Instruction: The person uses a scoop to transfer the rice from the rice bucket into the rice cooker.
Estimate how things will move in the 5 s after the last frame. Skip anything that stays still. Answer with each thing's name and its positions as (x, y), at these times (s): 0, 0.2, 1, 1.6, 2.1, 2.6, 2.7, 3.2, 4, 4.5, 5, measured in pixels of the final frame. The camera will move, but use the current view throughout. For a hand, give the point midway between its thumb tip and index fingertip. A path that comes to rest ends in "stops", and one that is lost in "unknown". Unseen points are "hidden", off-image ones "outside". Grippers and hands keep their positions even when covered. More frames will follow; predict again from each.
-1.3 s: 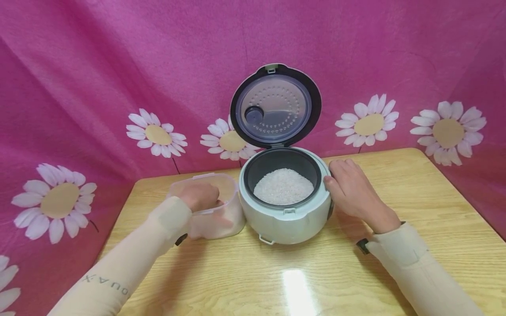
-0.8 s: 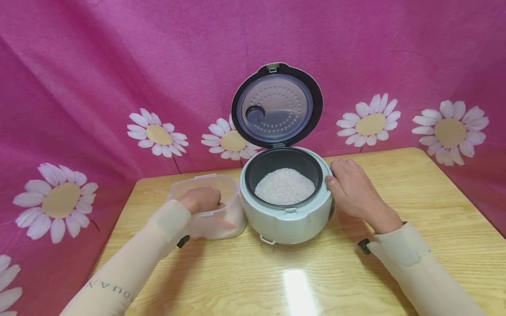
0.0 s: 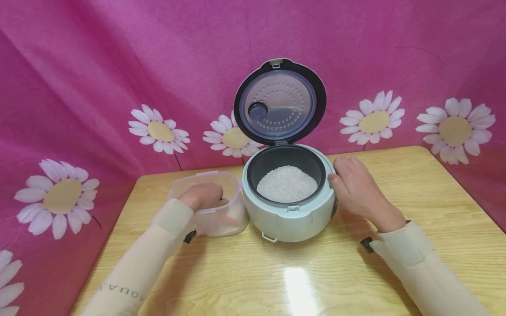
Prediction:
pink plastic rice scoop: (228, 219) (228, 216) (228, 209) (224, 197) (221, 192) (218, 189) (218, 189) (209, 185) (209, 172) (225, 161) (248, 158)
left hand: (225, 206) (225, 205) (224, 200) (220, 197) (213, 192) (209, 190) (207, 189) (196, 185) (195, 174) (210, 164) (235, 162)

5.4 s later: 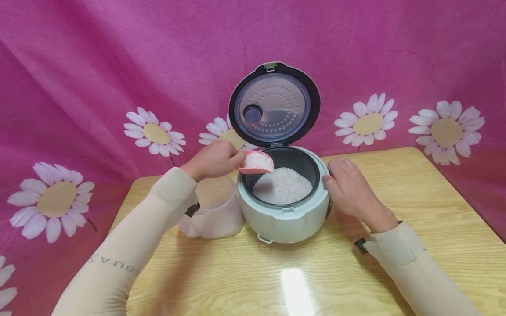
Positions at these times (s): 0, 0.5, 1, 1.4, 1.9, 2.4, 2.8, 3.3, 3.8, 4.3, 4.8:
pink plastic rice scoop: (255, 162) (268, 162) (264, 161) (256, 159) (250, 158) (218, 156) (199, 173) (201, 195) (204, 201) (208, 205) (212, 208)
left hand: (242, 164) (252, 159) (251, 156) (247, 154) (238, 151) (202, 152) (184, 169) (191, 189) (200, 196) (204, 201) (207, 202)

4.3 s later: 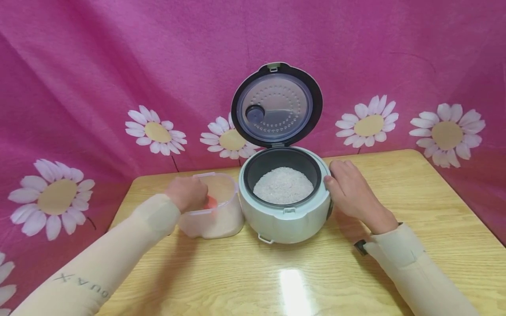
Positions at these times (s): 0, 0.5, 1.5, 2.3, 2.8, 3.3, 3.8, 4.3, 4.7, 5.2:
pink plastic rice scoop: (209, 205) (213, 208) (222, 217) (223, 218) (224, 217) (224, 216) (226, 206) (220, 199) (217, 195) (210, 188)
left hand: (205, 200) (208, 201) (220, 204) (221, 203) (222, 203) (221, 203) (219, 202) (209, 196) (204, 192) (193, 186)

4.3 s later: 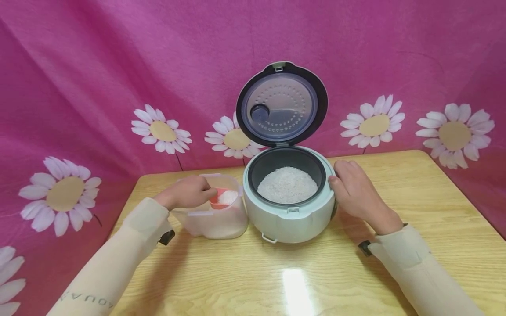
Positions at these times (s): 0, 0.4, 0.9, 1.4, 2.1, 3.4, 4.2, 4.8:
pink plastic rice scoop: (224, 198) (221, 194) (214, 187) (204, 181) (223, 164) (247, 165) (237, 161) (187, 166)
left hand: (214, 195) (208, 191) (198, 185) (188, 181) (206, 164) (235, 157) (224, 154) (173, 167)

